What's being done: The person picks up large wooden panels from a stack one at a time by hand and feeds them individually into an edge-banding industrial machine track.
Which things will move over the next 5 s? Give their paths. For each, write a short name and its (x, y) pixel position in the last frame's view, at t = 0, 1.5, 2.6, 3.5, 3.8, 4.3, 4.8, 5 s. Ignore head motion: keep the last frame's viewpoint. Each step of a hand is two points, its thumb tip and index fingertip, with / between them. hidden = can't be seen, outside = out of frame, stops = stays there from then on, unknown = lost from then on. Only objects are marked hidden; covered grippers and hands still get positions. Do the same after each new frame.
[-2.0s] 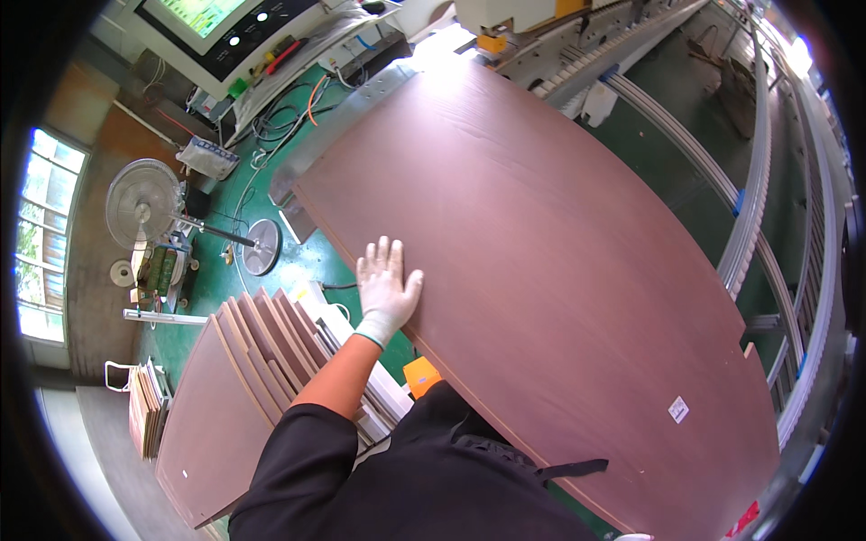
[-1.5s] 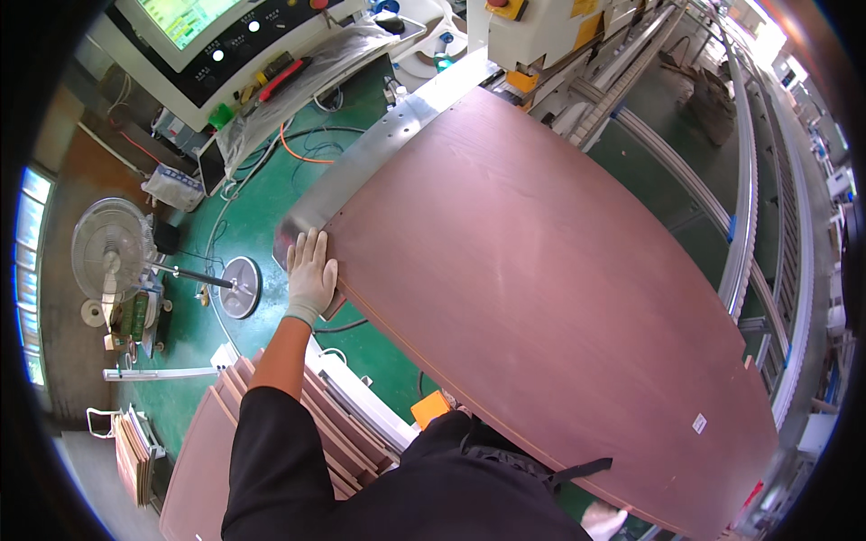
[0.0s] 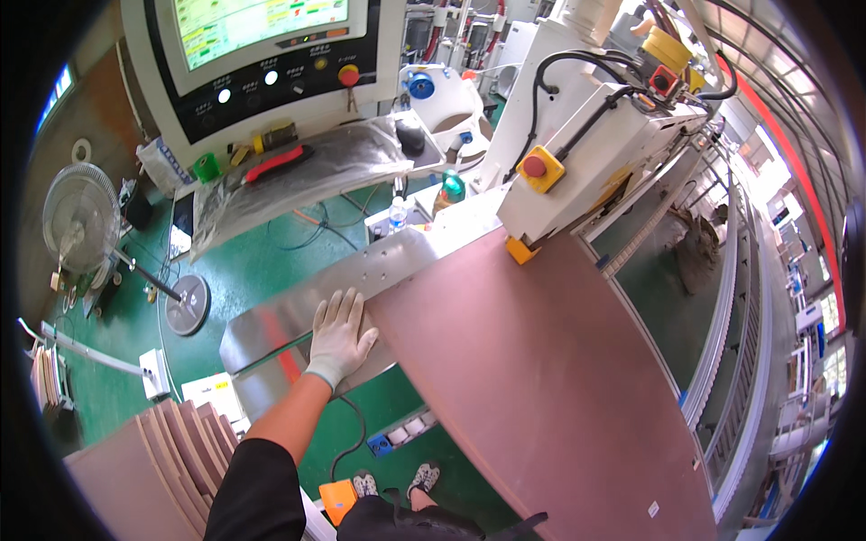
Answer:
large brown notched wooden panel: (548, 385) (672, 348) hidden hidden hidden hidden hidden hidden
large brown notched wooden panel with round stickers: (115, 494) (115, 494) (139, 527) (144, 536) outside hidden hidden hidden
left hand: (372, 332)/(357, 297) outside (243, 538)/(221, 522) outside outside outside outside outside
right hand: (594, 533)/(583, 525) (493, 535)/(493, 528) outside outside outside (248, 525)/(257, 531) outside outside

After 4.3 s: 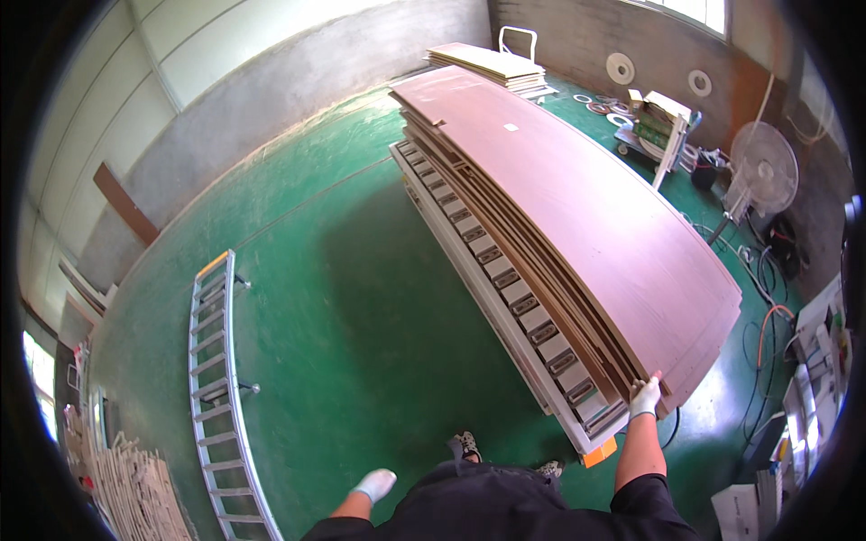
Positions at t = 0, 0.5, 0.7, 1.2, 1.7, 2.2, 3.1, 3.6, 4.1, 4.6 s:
large brown notched wooden panel with round stickers: (575, 196) (525, 216) (530, 218) (525, 210) (472, 186) (460, 228) (404, 241) (379, 264) (356, 258) (347, 233)
left hand: (392, 477)/(389, 482) (412, 374)/(415, 378) (452, 350)/(453, 355) (428, 247)/(435, 263) (417, 223)/(430, 238) (386, 227)/(399, 243) (354, 197)/(366, 214) (364, 195)/(370, 207) (335, 221)/(342, 236) (371, 200)/(380, 215)
right hand: (660, 371)/(645, 378) (582, 445)/(568, 445) (602, 453)/(588, 451) (591, 483)/(584, 483) (478, 506)/(474, 521) (566, 305)/(568, 323) (464, 391)/(457, 410) (425, 430)/(414, 449) (347, 497)/(342, 507) (312, 500)/(307, 512)

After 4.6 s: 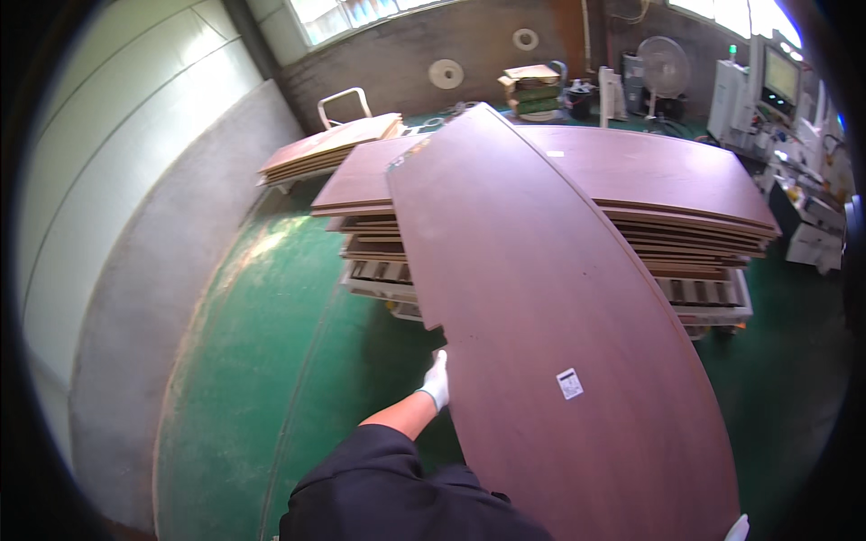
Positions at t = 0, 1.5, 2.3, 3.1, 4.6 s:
large brown notched wooden panel with round stickers: (582, 385) (814, 367) (825, 363) hidden (826, 328)
left hand: (444, 350)/(464, 356) (734, 323)/(741, 335) (784, 331)/(779, 342) (789, 333)/(779, 347) (820, 365)/(819, 374)

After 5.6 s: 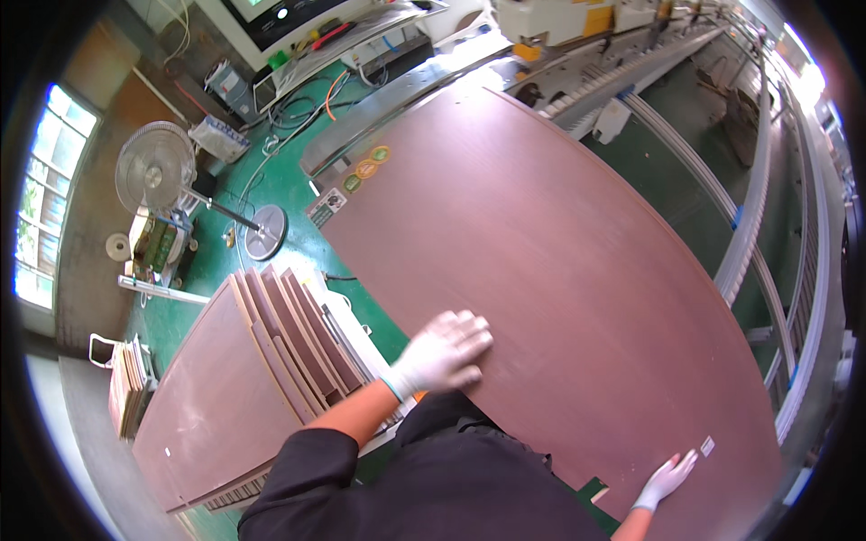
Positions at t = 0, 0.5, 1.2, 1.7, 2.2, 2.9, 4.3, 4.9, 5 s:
large brown notched wooden panel with round stickers: (555, 291) (527, 259) (506, 218) (527, 202) (567, 179) (641, 147) hidden hidden hidden
large brown notched wooden panel: (203, 399) (203, 399) (203, 399) (203, 399) (203, 399) (203, 399) (203, 399) (202, 422) (204, 417)
left hand: (473, 367)/(482, 330) (363, 223)/(356, 190) (349, 194)/(353, 170) (373, 176)/(376, 152) (426, 134)/(415, 115) (424, 122)/(413, 118) (411, 422)/(406, 418) outside (526, 528)/(534, 519)
right hand: (680, 457)/(693, 451) (622, 483)/(608, 483) (621, 456)/(609, 451) (643, 433)/(639, 439) (678, 377)/(681, 388) (700, 315)/(686, 337) (357, 325)/(362, 327) (312, 372)/(307, 347) (311, 356)/(306, 335)

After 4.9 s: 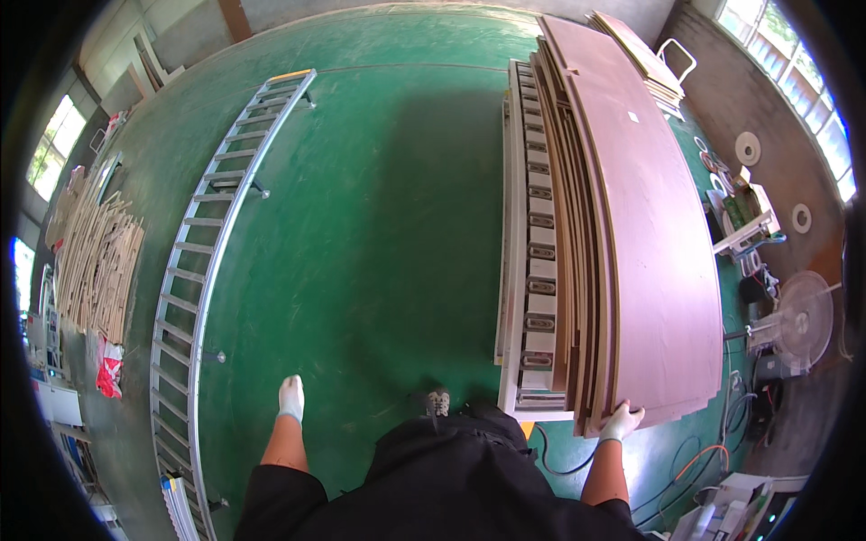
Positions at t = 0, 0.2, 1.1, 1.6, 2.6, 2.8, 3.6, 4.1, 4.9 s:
large brown notched wooden panel: (652, 210) (649, 209) (623, 194) (601, 131) (529, 124) (518, 117) (507, 95) (493, 113) (416, 107)
left hand: (294, 375)/(301, 381) (326, 403)/(327, 412) (454, 164)/(452, 172) (541, 137)/(542, 151) (473, 128)/(475, 150) (446, 123)/(448, 148) (459, 100)/(463, 119) (439, 124)/(443, 147) (514, 131)/(511, 147)
right hand: (628, 401)/(641, 407) (635, 408)/(646, 410) (574, 447)/(574, 453) (451, 409)/(457, 420) (306, 377)/(301, 385) (278, 357)/(265, 357) (542, 233)/(530, 254) (488, 331)/(465, 344) (294, 280)/(287, 281)

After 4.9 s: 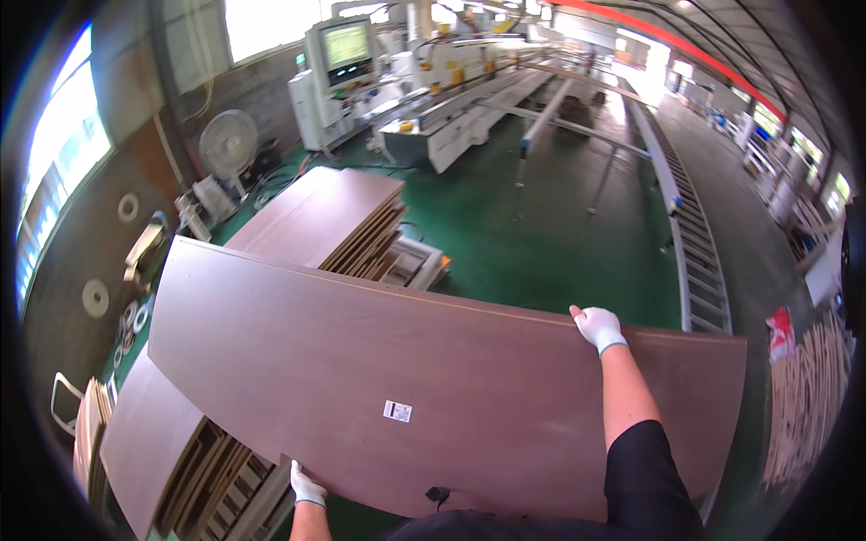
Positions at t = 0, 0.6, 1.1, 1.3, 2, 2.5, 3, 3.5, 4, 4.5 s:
large brown notched wooden panel: (433, 379) (518, 280) (536, 210) (544, 193) (538, 174) (536, 179) (536, 169) (511, 156) (488, 165) (478, 190)
left hand: (294, 457)/(309, 449) (385, 355)/(395, 350) (436, 266)/(443, 265) (453, 240)/(458, 240) (476, 215)/(480, 219) (480, 213)/(479, 219) (493, 196)/(492, 198) (522, 183)/(524, 193) (460, 171)/(459, 177) (469, 158)/(469, 168)
right hand: (573, 307)/(583, 326) (664, 250)/(667, 270) (661, 206)/(664, 220) (656, 188)/(659, 203) (634, 176)/(639, 188) (631, 181)/(636, 191) (615, 169)/(620, 169) (576, 172)/(578, 164) (593, 175)/(598, 169) (582, 160)/(592, 159)

